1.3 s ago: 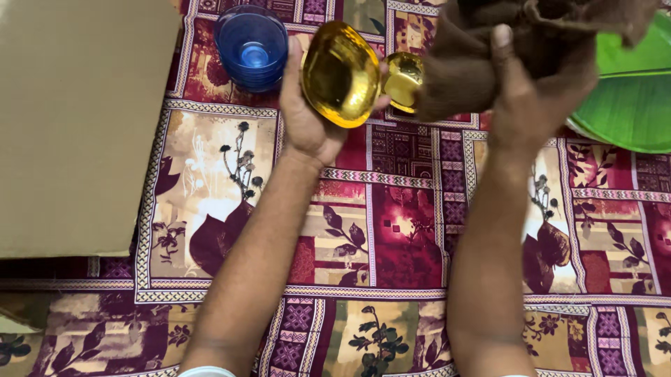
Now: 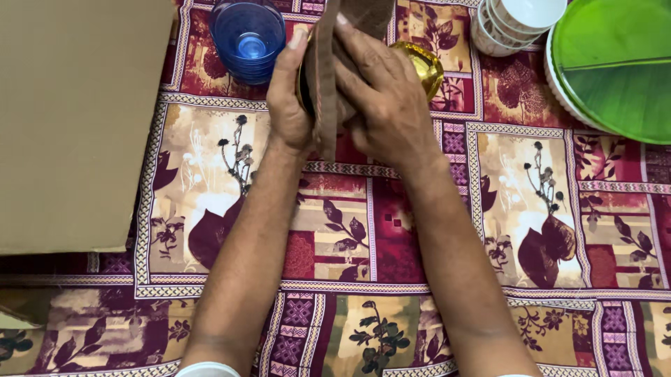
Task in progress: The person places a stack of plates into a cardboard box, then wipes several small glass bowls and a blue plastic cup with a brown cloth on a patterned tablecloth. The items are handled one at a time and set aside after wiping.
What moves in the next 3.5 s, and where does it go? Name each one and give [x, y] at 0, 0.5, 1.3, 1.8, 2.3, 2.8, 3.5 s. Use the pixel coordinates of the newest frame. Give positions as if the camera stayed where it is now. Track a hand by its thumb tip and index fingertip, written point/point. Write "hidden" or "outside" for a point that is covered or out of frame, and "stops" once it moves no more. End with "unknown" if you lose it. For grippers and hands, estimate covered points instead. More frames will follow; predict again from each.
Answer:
shiny gold bowl: [307, 82] [316, 67] [319, 74] [324, 59] [330, 77] [304, 59] [309, 75]
brown cloth: [338, 68] [370, 78] [358, 93] [339, 67] [372, 42] [397, 62] [333, 60]
left hand: [294, 38]/[339, 27] [288, 60]/[327, 20] [287, 39]/[338, 36] [298, 52]/[333, 31] [303, 47]/[343, 29] [252, 33]/[312, 12] [287, 60]/[320, 31]
right hand: [347, 91]/[324, 47] [391, 102]/[380, 90] [349, 105]/[356, 80] [355, 115]/[351, 79] [343, 104]/[357, 52] [418, 94]/[408, 69] [353, 107]/[337, 67]

